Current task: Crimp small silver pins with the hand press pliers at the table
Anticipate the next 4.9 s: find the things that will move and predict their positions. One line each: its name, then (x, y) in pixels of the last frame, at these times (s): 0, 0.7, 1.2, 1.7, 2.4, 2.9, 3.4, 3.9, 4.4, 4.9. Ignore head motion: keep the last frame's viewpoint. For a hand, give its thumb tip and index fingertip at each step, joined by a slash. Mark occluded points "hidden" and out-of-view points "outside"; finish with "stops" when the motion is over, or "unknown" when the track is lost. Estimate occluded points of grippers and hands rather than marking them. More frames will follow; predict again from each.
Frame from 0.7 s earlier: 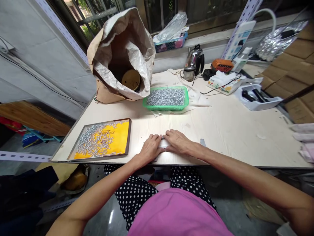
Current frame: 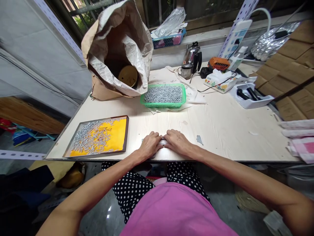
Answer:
silver hand press pliers: (162, 142) (147, 144) (150, 145) (152, 145) (151, 142) (152, 142) (152, 143) (152, 143) (155, 143) (162, 141)
small silver pin: hidden hidden hidden hidden (146, 147) (146, 149) (145, 153) (145, 153) hidden hidden
left hand: (163, 145)/(161, 141) (177, 167)/(172, 150) (168, 162)/(166, 150) (109, 128)/(112, 130) (147, 146)/(146, 149) (146, 148)/(145, 153) (145, 152)/(145, 155) (147, 152)/(145, 155) (153, 147)/(152, 140) (162, 147)/(163, 136)
right hand: (165, 144)/(165, 140) (149, 146)/(149, 146) (139, 133)/(138, 135) (158, 122)/(155, 120) (162, 144)/(163, 146) (163, 144)/(163, 145) (164, 151)/(159, 131) (164, 148)/(158, 129) (165, 145)/(163, 138) (167, 147)/(167, 139)

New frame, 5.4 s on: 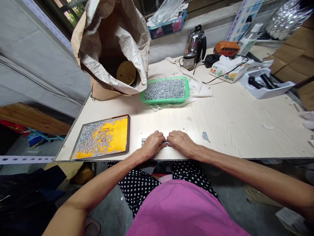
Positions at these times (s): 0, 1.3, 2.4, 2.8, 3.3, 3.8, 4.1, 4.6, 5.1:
silver hand press pliers: (166, 142) (152, 145) (154, 143) (153, 141) (155, 141) (155, 142) (154, 143) (154, 144) (161, 142)
small silver pin: hidden hidden hidden (145, 147) (147, 150) (147, 152) (147, 153) (147, 154) hidden
left hand: (167, 144)/(163, 145) (178, 160)/(174, 146) (114, 128)/(118, 129) (146, 147)/(145, 149) (148, 149)/(146, 152) (152, 152)/(145, 156) (152, 153)/(146, 156) (151, 153)/(145, 156) (161, 149)/(161, 138)
right hand: (168, 144)/(170, 144) (139, 144)/(140, 145) (167, 147)/(165, 147) (165, 145)/(166, 146) (165, 145)/(166, 146) (166, 150)/(161, 128) (166, 149)/(160, 127) (165, 146)/(165, 136) (166, 147)/(166, 138)

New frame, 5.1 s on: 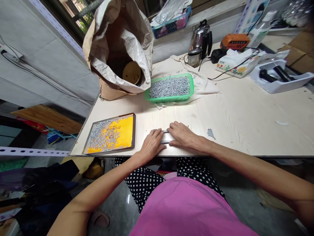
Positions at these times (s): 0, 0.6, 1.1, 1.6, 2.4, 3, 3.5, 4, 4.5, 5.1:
silver hand press pliers: (165, 138) (168, 135) (168, 135) (156, 139) (157, 141) (154, 140) (154, 140) (154, 140) (155, 138) (156, 137)
left hand: (165, 145)/(165, 135) (169, 139)/(166, 133) (168, 137)/(165, 135) (182, 152)/(179, 139) (181, 154)/(178, 140) (179, 156)/(175, 141) (117, 135)/(119, 138) (118, 134)/(120, 135) (145, 145)/(146, 146) (151, 142)/(149, 146)
right hand: (170, 143)/(170, 135) (172, 137)/(172, 132) (170, 135)/(172, 134) (171, 124)/(171, 123) (148, 146)/(150, 146) (159, 87)/(156, 82) (164, 146)/(163, 145) (165, 145)/(162, 142) (166, 144)/(162, 140) (167, 144)/(163, 138)

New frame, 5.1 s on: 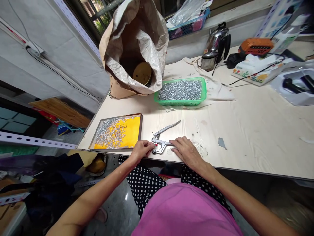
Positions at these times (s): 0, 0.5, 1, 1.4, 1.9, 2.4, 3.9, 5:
silver hand press pliers: (163, 140) (164, 139) (163, 141) (163, 144) (162, 143) (170, 140) (158, 142) (162, 144)
small silver pin: (156, 146) (156, 147) (156, 150) (156, 153) (156, 152) hidden hidden hidden
left hand: (157, 144)/(154, 148) (158, 146)/(153, 150) (160, 150)/(153, 154) (160, 153)/(154, 156) (156, 150)/(152, 155) (168, 147)/(170, 135) (187, 156)/(184, 147) (122, 133)/(124, 135)
right hand: (173, 149)/(169, 142) (174, 147)/(169, 142) (174, 147)/(170, 143) (174, 150)/(168, 128) (175, 147)/(174, 137) (173, 151)/(173, 137) (167, 129)/(165, 128) (166, 126)/(165, 123)

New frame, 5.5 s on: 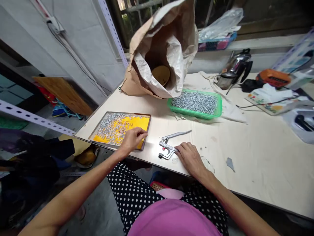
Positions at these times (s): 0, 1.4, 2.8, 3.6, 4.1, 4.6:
silver hand press pliers: (170, 146) (173, 148) (180, 150) (185, 151) (173, 148) (169, 150)
small silver pin: (147, 134) (166, 155) hidden hidden hidden hidden
left hand: (146, 135)/(146, 136) (171, 155)/(162, 158) (179, 156)/(181, 145) (185, 155)/(183, 154) (192, 170)/(193, 155) (198, 178)/(193, 158)
right hand: (176, 151)/(175, 150) (178, 152)/(178, 152) (183, 156)/(184, 146) (187, 154)/(189, 155) (192, 144)/(190, 141) (166, 156)/(166, 156)

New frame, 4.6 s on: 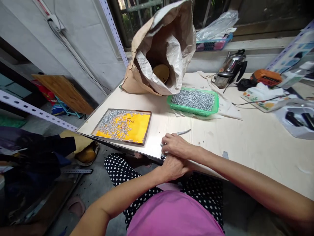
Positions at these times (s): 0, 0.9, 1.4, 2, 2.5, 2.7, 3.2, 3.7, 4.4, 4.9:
silver hand press pliers: (169, 145) (172, 144) (173, 143) (174, 140) (174, 140) (174, 140) (175, 140) (175, 141) (174, 141) (174, 143)
small silver pin: hidden hidden hidden (165, 141) (168, 144) (167, 145) (167, 146) (167, 147) stops
left hand: (196, 169)/(191, 152) (154, 129)/(153, 130) (128, 124)/(127, 126) (162, 142)/(163, 142) (169, 142)/(166, 145) (170, 144)/(166, 146) (170, 145)/(164, 147) (172, 148)/(163, 150) (169, 148)/(164, 150) (167, 149)/(164, 152)
right hand: (166, 150)/(166, 150) (189, 103)/(190, 99) (179, 150)/(178, 144) (181, 145)/(179, 143) (181, 145)/(179, 143) (181, 145)/(179, 144) (180, 145)/(179, 143) (182, 150)/(182, 131) (184, 147)/(181, 131) (186, 150)/(188, 137)

